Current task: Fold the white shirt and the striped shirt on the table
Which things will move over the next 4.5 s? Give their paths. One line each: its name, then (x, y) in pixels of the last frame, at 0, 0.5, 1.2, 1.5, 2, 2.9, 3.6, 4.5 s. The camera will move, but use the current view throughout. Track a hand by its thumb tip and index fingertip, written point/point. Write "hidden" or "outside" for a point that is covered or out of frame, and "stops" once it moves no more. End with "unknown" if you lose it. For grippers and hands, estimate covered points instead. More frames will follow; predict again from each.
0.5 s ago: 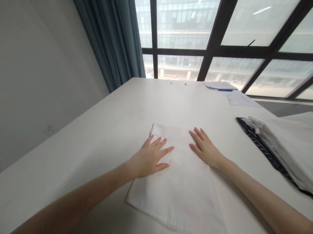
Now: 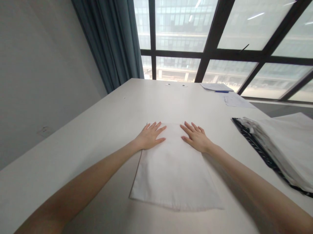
white shirt: (174, 164) (172, 162) (175, 157) (175, 155) (174, 141) (172, 145) (180, 165) (197, 161)
left hand: (165, 139)/(165, 127) (163, 136)/(165, 126) (158, 137)/(162, 129) (158, 139)/(162, 130) (152, 149)/(153, 135) (151, 150)/(151, 135) (157, 136)/(158, 126) (165, 137)/(163, 141)
right hand: (182, 137)/(181, 126) (175, 179)/(168, 156) (167, 171)/(161, 153) (162, 203)/(145, 190) (203, 163)/(193, 167) (189, 161)/(183, 146) (198, 161)/(192, 157) (202, 119)/(202, 121)

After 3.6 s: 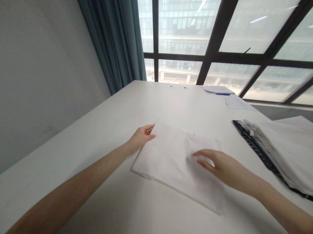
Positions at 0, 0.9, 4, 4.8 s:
white shirt: (180, 162) (196, 159) outside (294, 137)
left hand: (159, 137)/(160, 127) (166, 137)/(164, 141) (196, 159)/(204, 153) (159, 145)/(165, 140)
right hand: (197, 161)/(192, 158) (202, 121)/(202, 122) outside (191, 150)/(185, 142)

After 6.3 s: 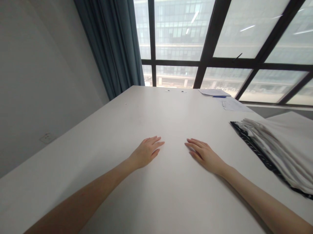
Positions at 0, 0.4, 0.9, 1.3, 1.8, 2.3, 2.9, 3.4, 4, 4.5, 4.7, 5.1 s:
white shirt: (289, 135) (289, 135) (289, 135) (289, 135) (289, 135) (289, 135) (289, 135) (289, 135) (289, 135) (289, 135) (289, 135) (299, 135)

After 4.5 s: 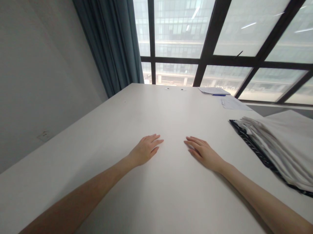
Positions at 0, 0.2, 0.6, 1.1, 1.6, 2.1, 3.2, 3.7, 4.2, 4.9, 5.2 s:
white shirt: (288, 133) (288, 133) (297, 133) (265, 144) (203, 165) (175, 156) (174, 155) (173, 157) (173, 146) (174, 150) (173, 152)
left hand: (157, 147)/(163, 141) (157, 147)/(163, 141) (157, 147)/(164, 141) (157, 147)/(163, 141) (175, 142)/(173, 129) (144, 118)/(147, 117) (164, 153)/(157, 143) (155, 155)/(154, 139) (141, 133)/(143, 125) (161, 165)/(166, 150) (140, 156)/(152, 155)
right hand: (190, 150)/(184, 142) (191, 149)/(185, 143) (256, 126)/(259, 121) unknown

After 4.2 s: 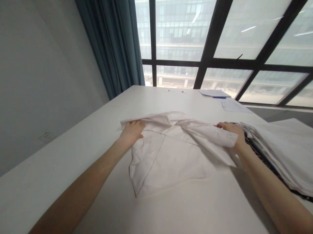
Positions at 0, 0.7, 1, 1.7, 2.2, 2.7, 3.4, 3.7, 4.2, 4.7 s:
white shirt: (174, 150) (174, 153) (173, 156) (162, 159) (172, 143) (162, 148) (165, 149) (166, 143) (145, 120) (137, 110)
white shirt: (288, 144) (288, 144) (288, 144) (288, 144) (288, 144) (288, 144) (288, 144) (288, 144) (288, 144) (283, 135)
left hand: (141, 135)/(144, 128) (162, 168)/(167, 152) (141, 159)/(152, 158) (152, 156)/(154, 150) (97, 126)/(98, 128) (143, 130)/(143, 125) (124, 120)/(128, 116) (165, 138)/(158, 132) (127, 73)/(130, 77) (152, 127)/(154, 120)
right hand: (220, 129)/(218, 129) (191, 137)/(192, 140) (193, 148)/(195, 153) (173, 128)/(173, 129) (212, 130)/(214, 135) (186, 129)/(187, 123) (243, 120)/(240, 118) (188, 132)/(186, 130) (196, 122)/(193, 123) (251, 135)/(265, 138)

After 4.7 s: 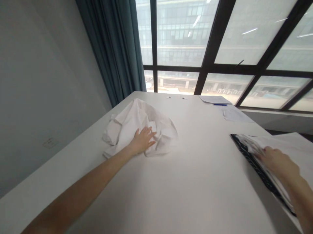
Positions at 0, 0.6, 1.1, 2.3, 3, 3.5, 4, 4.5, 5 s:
white shirt: (138, 129) (136, 110) stops
white shirt: (286, 155) (210, 178) (178, 164) (162, 166) (175, 163) (175, 162) (166, 175) (163, 170) (124, 116)
left hand: (153, 140)/(155, 132) (185, 154)/(185, 145) (142, 131)/(141, 132) (97, 114)/(92, 117) (149, 136)/(150, 128) (142, 130)/(141, 132) (98, 123)/(98, 126) (140, 134)/(140, 137) (122, 64)/(112, 50)
right hand: (253, 150)/(267, 155) (208, 116)/(207, 123) (230, 101)/(230, 107) (200, 127)/(201, 128) (205, 138)/(196, 136) (189, 137)/(192, 139) (197, 168)/(188, 173) (184, 139)/(174, 134) (192, 129)/(190, 117)

